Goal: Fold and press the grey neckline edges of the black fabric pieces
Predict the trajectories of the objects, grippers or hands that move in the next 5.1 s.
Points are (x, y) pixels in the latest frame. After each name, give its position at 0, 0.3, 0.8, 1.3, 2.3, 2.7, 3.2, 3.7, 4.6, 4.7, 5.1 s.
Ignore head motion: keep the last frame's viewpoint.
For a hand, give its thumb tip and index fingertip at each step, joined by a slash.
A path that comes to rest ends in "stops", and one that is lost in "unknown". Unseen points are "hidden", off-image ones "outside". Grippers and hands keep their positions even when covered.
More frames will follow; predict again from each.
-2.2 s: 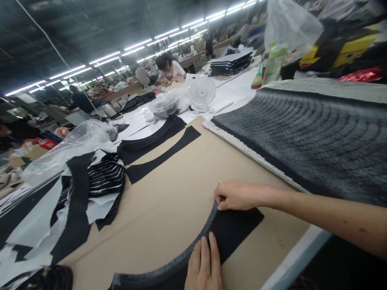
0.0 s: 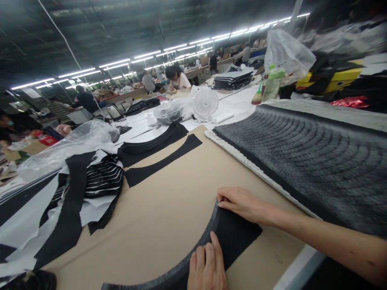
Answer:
black fabric piece with grey curved neckline edge: (184, 275) (185, 274) (187, 273) (189, 277) (183, 285) (185, 281) (178, 289) (179, 288) (176, 289) (177, 289) (179, 287)
left hand: (209, 254)/(215, 232) (208, 254)/(214, 233) (209, 253)/(213, 235) (213, 255)/(207, 233) outside outside outside outside outside outside outside

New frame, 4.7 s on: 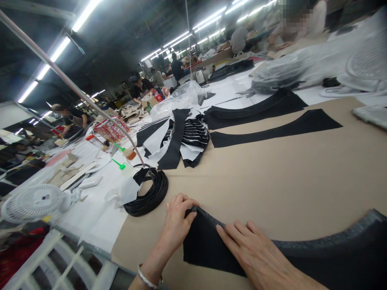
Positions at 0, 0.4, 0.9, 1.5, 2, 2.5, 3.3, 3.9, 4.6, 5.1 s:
black fabric piece with grey curved neckline edge: (277, 263) (278, 263) (278, 264) (277, 263) (280, 264) (279, 264) (287, 262) (285, 259) stops
left hand: (192, 212)/(200, 208) (193, 210)/(198, 209) (193, 209)/(196, 212) (193, 210)/(197, 212) (191, 210)/(196, 209) (191, 227)/(203, 217) (197, 232)/(206, 218) (205, 226)/(212, 226) (206, 226)/(214, 228) (198, 230)/(208, 229)
right hand: (239, 252)/(218, 230) (240, 252)/(219, 230) (239, 249)/(218, 230) (241, 250)/(219, 230) (240, 247)/(219, 231) (241, 246)/(218, 231) (221, 234)/(215, 225) (221, 229)/(216, 229) (221, 231)/(215, 234) (223, 237)/(216, 238)

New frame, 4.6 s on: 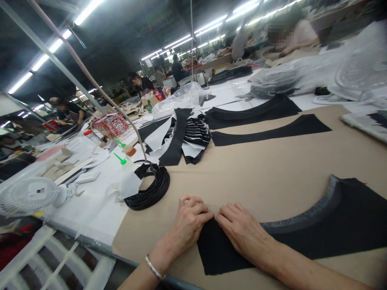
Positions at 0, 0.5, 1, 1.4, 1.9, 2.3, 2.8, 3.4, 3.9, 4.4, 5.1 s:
left hand: (208, 217)/(216, 218) (202, 220)/(211, 219) (201, 231)/(208, 220) (200, 232)/(207, 219) (200, 233)/(207, 219) (200, 233)/(206, 220) (199, 234)/(206, 220) (200, 234)/(206, 220) (197, 228)/(204, 219) (198, 215)/(206, 214) (201, 213)/(207, 217)
right hand: (223, 222)/(217, 225) (225, 227)/(218, 228) (216, 224)/(210, 223) (216, 223)/(206, 222) (220, 219)/(206, 220) (210, 216)/(209, 217) (208, 207)/(212, 215) (212, 211)/(212, 218) (213, 219)/(210, 218) (214, 216)/(209, 218) (212, 218)/(209, 221)

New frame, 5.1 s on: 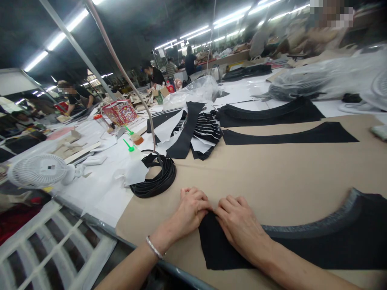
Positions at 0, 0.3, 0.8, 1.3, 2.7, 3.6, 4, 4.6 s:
black fabric piece with grey curved neckline edge: (291, 246) (290, 247) (290, 247) (291, 247) (298, 246) (295, 245) (295, 246) (287, 256)
left hand: (208, 209)/(214, 213) (207, 213)/(214, 214) (194, 206)/(204, 208) (193, 211)/(208, 208) (224, 224)/(236, 224) (228, 238)/(241, 225) (222, 242)/(239, 232) (230, 238)/(239, 227)
right hand: (219, 216)/(216, 218) (223, 221)/(216, 220) (224, 224)/(216, 223) (224, 224)/(214, 222) (251, 230)/(248, 228) (253, 233)/(252, 239) (252, 237)/(250, 240) (249, 244)/(243, 233)

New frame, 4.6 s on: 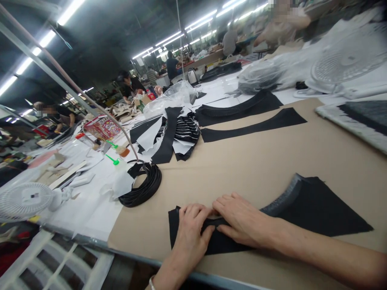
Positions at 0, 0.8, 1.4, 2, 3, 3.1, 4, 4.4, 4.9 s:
black fabric piece with grey curved neckline edge: (251, 229) (253, 230) (253, 229) (251, 233) (239, 239) (239, 240) (237, 243) (239, 242) (242, 242)
left hand: (207, 225)/(213, 214) (214, 225)/(224, 224) (216, 221)/(229, 227) (216, 244)/(229, 222) (225, 232)/(236, 222) (226, 233)/(236, 226) (232, 242)/(244, 231) (230, 248)/(244, 229) (229, 247)/(248, 232)
right hand: (222, 227)/(218, 218) (239, 224)/(233, 224) (237, 223)/(237, 228) (243, 230)/(236, 232) (247, 237)/(239, 225) (248, 237)/(240, 226) (251, 233)/(250, 240) (260, 233)/(261, 242) (277, 235)/(280, 245)

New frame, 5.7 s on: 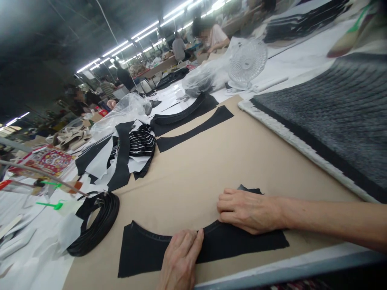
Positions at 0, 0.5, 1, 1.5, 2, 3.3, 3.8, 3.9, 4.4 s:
left hand: (192, 248)/(207, 229) (199, 248)/(213, 228) (215, 244)/(221, 226) (219, 228)/(229, 216) (219, 242)/(228, 221) (236, 220)/(246, 205) (238, 224)/(246, 205) stops
right hand: (228, 221)/(231, 225) (231, 225)/(232, 226) (232, 226)/(231, 221) (237, 218)/(235, 218) (242, 219)/(245, 222) (251, 208)/(251, 206) (258, 202)/(258, 207) (259, 201)/(258, 207) (265, 201)/(259, 207)

